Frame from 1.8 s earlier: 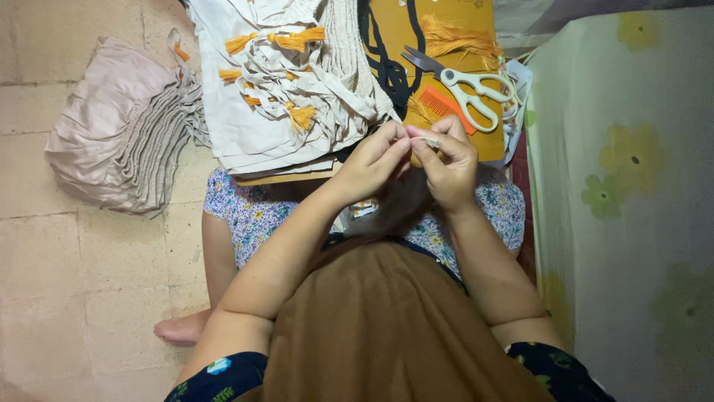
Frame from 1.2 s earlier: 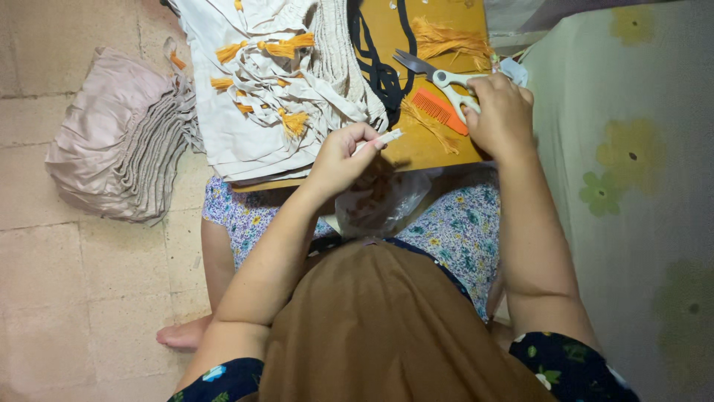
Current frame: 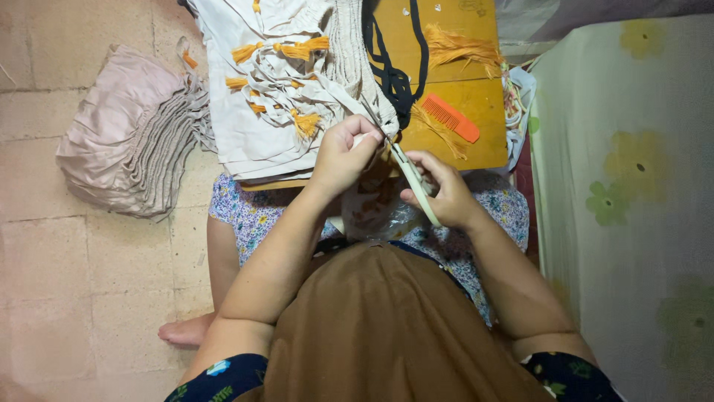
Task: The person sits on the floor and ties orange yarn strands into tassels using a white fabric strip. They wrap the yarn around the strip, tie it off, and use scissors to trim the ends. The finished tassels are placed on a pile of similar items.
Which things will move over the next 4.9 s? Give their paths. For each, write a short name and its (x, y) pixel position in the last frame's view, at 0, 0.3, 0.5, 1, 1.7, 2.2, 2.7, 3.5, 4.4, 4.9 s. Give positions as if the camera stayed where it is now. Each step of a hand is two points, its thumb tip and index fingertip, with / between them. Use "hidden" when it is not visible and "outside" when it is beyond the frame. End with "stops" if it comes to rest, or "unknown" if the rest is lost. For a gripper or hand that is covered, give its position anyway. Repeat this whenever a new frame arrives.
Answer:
white-handled scissors: (406, 168) (401, 169) (398, 165) (399, 166) (465, 90) stops
white fabric drawstring strip: (359, 136) (359, 136) (357, 136) (363, 140) (361, 142) (345, 126) (348, 119) (337, 76) (343, 77) (343, 77)
small bunch of orange yarn: (441, 132) (441, 132) (441, 132) (441, 132) (441, 132) (441, 132) (441, 132) (441, 132) (407, 104) (397, 112)
left hand: (378, 135)/(381, 139) (376, 134)/(378, 137) (375, 135)/(375, 138) (376, 147)/(385, 145) (375, 141)/(374, 147) (353, 125)/(357, 128) (356, 123)/(359, 126) (330, 75)/(322, 54) (405, 121)/(409, 109) (383, 128)/(395, 133)
right hand: (397, 194)/(402, 158) (393, 190)/(395, 160) (392, 188)/(391, 162) (391, 192)/(389, 164) (480, 120)/(490, 79) (399, 110)/(393, 101) (385, 156)/(381, 153) (420, 154)/(406, 155) (408, 111)/(403, 118) (404, 114)/(394, 115)

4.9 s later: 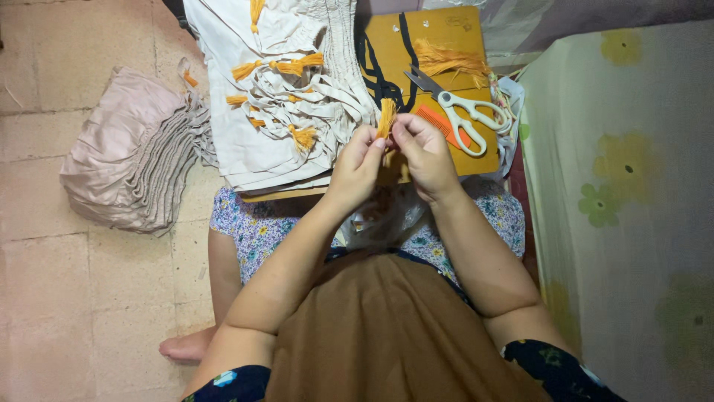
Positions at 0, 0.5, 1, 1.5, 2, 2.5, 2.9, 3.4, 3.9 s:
small bunch of orange yarn: (386, 121) (390, 124) (386, 122) (385, 125) (386, 126) (409, 143) (410, 149) stops
left hand: (377, 138)/(388, 143) (376, 136)/(379, 136) (377, 135)/(378, 134) (384, 135)/(384, 138) (356, 127)/(360, 135) (321, 110)/(317, 116) (336, 119)/(340, 122) (334, 120)/(337, 125) (350, 120)/(357, 125)
right hand: (396, 124)/(387, 126) (390, 133)/(392, 140) (384, 138)/(389, 138) (388, 134)/(387, 142) (394, 130)/(390, 136) (413, 141)/(420, 137) (446, 88)/(448, 81) (490, 68)/(471, 53) (453, 59)/(431, 52)

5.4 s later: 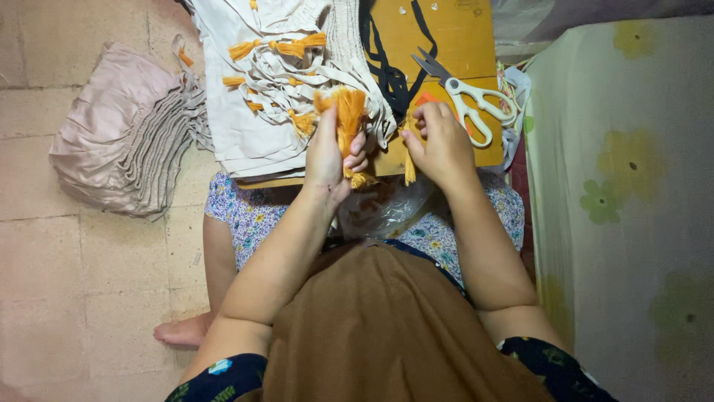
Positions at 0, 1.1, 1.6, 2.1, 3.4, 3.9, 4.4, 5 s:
small bunch of orange yarn: (409, 147) hidden hidden (405, 163) stops
large bundle of orange yarn: (348, 125) (379, 119) (374, 127) (370, 129) (375, 136) (375, 139) (377, 137) (338, 127)
left hand: (335, 102)/(359, 113) (379, 149)/(379, 117) (385, 131)/(383, 112) (384, 134)/(383, 125) (372, 131)/(380, 120) (376, 127)/(383, 122) (382, 134)/(387, 123) (340, 114)/(349, 119)
right hand: (407, 134)/(418, 118) (375, 132)/(382, 130) (386, 128)/(392, 128) (388, 127)/(391, 130) (384, 133)/(392, 135) (387, 133)/(391, 135) (386, 134)/(391, 134) (434, 111)/(431, 114)

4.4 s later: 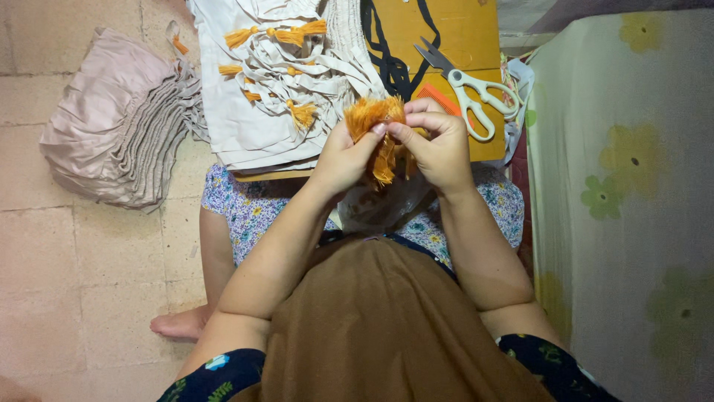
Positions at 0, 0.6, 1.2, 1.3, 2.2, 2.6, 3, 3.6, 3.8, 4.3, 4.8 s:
small bunch of orange yarn: (408, 165) (408, 165) (408, 165) (408, 165) (408, 165) (408, 165) (408, 165) (410, 143) (409, 137) (399, 114) (395, 113)
large bundle of orange yarn: (378, 130) (338, 119) (338, 119) (355, 127) (362, 151) (430, 58) (414, 56) (419, 62) stops
small bunch of orange yarn: hidden (435, 108) (419, 131) (419, 131) (419, 131) (419, 131) (419, 131) (419, 131) (419, 131) (419, 131) hidden
left hand: (383, 126)/(388, 115) (340, 105)/(349, 110) (355, 105)/(369, 100) (363, 101)/(380, 110) (326, 87)/(347, 125) (330, 97)/(342, 87) (305, 94)/(325, 103) (331, 109)/(334, 98) (384, 145)/(392, 117) (384, 124)/(398, 130) (385, 122)/(394, 131)
right hand: (387, 126)/(392, 126) (437, 102)/(433, 106) (428, 122)/(426, 101) (390, 141)/(394, 107) (380, 166)/(380, 161) (433, 84)/(441, 87) (421, 84)/(430, 45) (405, 134)/(410, 132) (411, 121)/(413, 119) (417, 130)/(418, 121) (398, 114)/(397, 116)

